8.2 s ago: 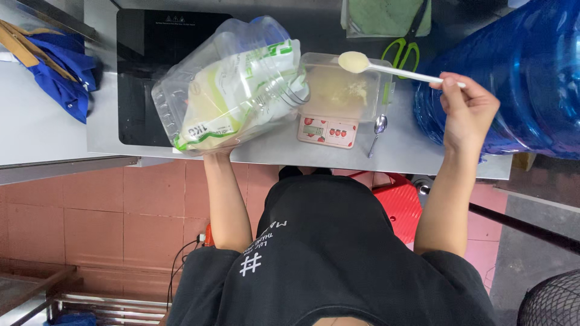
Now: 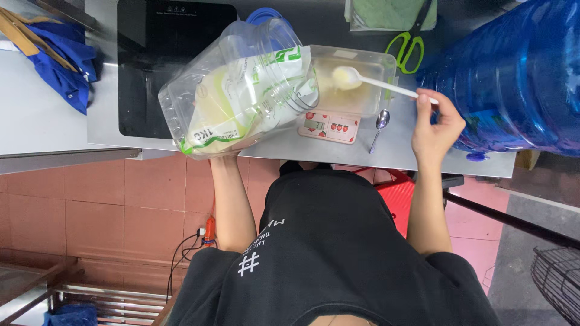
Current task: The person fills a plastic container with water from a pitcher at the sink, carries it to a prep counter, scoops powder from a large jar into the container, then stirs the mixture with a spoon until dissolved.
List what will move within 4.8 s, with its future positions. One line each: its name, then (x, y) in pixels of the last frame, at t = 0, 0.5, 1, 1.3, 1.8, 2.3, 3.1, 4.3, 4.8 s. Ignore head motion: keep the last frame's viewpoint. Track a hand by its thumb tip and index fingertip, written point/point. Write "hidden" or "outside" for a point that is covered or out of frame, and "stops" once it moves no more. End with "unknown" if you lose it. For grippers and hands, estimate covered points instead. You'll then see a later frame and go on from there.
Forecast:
large clear plastic jar with powder bag: hidden hidden hidden (267, 72) (266, 72) (247, 74) (241, 76) (271, 81) (232, 83)
long white plastic spoon: (385, 86) (405, 68) (359, 60) (366, 61) (377, 63) (387, 64) (416, 87) (351, 72) (397, 81)
right hand: (421, 95)/(420, 92) (461, 76)/(455, 77) (362, 61)/(360, 57) (348, 68)/(337, 61) (346, 66)/(339, 60) (434, 68)/(428, 65) (444, 105)/(442, 106) (384, 69)/(378, 66) (438, 93)/(436, 90)

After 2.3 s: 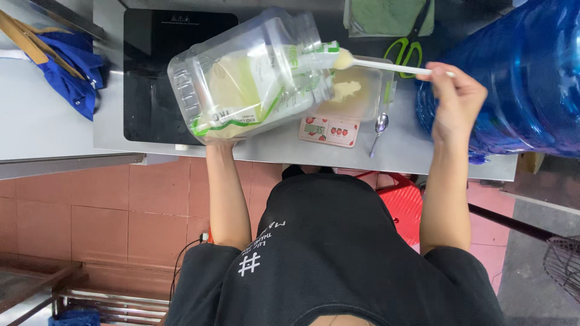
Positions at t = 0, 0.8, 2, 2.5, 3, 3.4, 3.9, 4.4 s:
large clear plastic jar with powder bag: (250, 79) (244, 81) (273, 85) (235, 87) (265, 86) (285, 79) (242, 89) (246, 88)
long white plastic spoon: (388, 66) (417, 89) (352, 75) (398, 82) (370, 71) (383, 70) (399, 69) (410, 62)
left hand: (195, 94)/(219, 74) (194, 99)/(216, 80) (218, 105)/(234, 81) (191, 107)/(210, 88) (214, 99)/(230, 80) (225, 97)/(240, 71) (198, 110)/(211, 85) (194, 103)/(211, 82)
right hand: (435, 69)/(429, 67) (446, 106)/(444, 106) (385, 71)/(379, 69) (440, 94)/(438, 91) (406, 69)/(402, 68) (349, 83)/(345, 76) (447, 65)/(441, 62) (452, 69)/(448, 71)

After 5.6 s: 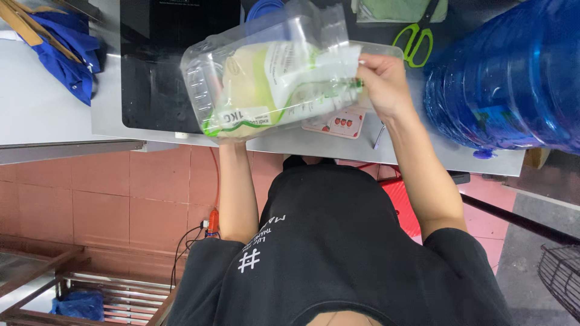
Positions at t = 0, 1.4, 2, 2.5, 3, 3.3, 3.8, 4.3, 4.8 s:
large clear plastic jar with powder bag: (267, 72) (270, 73) (295, 74) (281, 77) (241, 75) (237, 74) (254, 74) (264, 80) (272, 108)
long white plastic spoon: hidden (389, 58) (375, 71) (365, 80) (417, 73) (408, 80) (420, 62) (418, 62) (394, 75)
left hand: (217, 97)/(221, 68) (223, 93)/(222, 64) (231, 82)/(252, 61) (219, 91)/(238, 69) (187, 95)/(205, 70) (183, 92)/(210, 70) (200, 93)/(221, 73) (226, 100)/(251, 86) (264, 125)/(288, 120)
right hand: (351, 69)/(344, 62) (433, 55)/(429, 55) (357, 85)/(353, 79) (390, 78)/(382, 75) (461, 85)/(458, 81) (440, 100)/(443, 99) (479, 75)/(464, 73) (482, 69)/(465, 72) (465, 68)/(456, 71)

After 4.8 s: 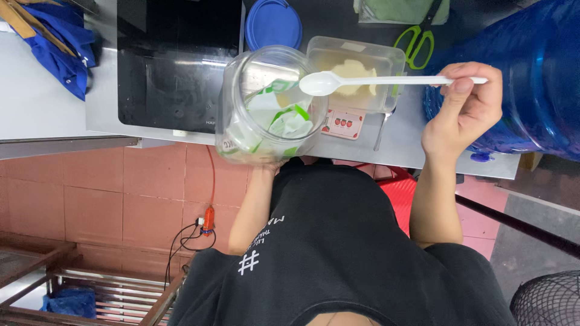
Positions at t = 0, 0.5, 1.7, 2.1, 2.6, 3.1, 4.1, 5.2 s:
large clear plastic jar with powder bag: (270, 107) (281, 120) (263, 141) (262, 137) stops
long white plastic spoon: (393, 81) (312, 111) (250, 139) (250, 135) stops
small metal spoon: (382, 127) (382, 127) (382, 127) (411, 127) (402, 128) (392, 130) stops
left hand: (261, 124)/(285, 119) (280, 123)/(306, 124) (275, 158)/(284, 155) (269, 156)/(280, 154) (285, 158)/(294, 161) (330, 148)/(321, 122) (332, 159)/(319, 127) (363, 150)/(365, 130)
right hand: (462, 73)/(453, 76) (336, 111)/(336, 93) (387, 125)/(399, 124) (389, 133)/(392, 136) (382, 131)/(386, 135) (376, 131)/(383, 131) (380, 143)/(395, 140) (456, 150)/(385, 127)

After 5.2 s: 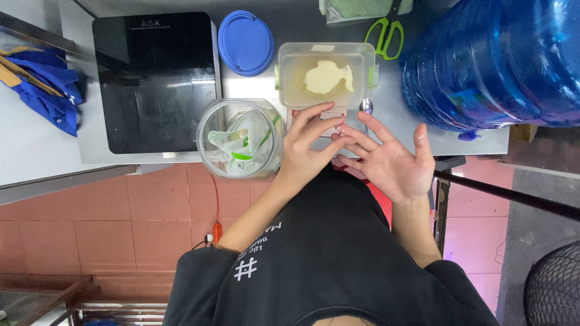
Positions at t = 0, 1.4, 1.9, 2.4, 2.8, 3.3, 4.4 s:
small metal spoon: (366, 114) (369, 119) (372, 82) (353, 91) (349, 86) (356, 72) (358, 99)
left hand: (342, 138)/(340, 119) (332, 163)/(334, 152) (259, 89)/(258, 64) (216, 104)/(213, 86) (213, 82)/(209, 65) (245, 77)/(260, 17) (249, 69)/outside
right hand: (426, 122)/(358, 113) (367, 134)/(372, 131) (383, 94)/(385, 94) (362, 91)/(363, 91) (360, 86)/(361, 88) (359, 78)/(361, 79) (371, 95)/(373, 96)

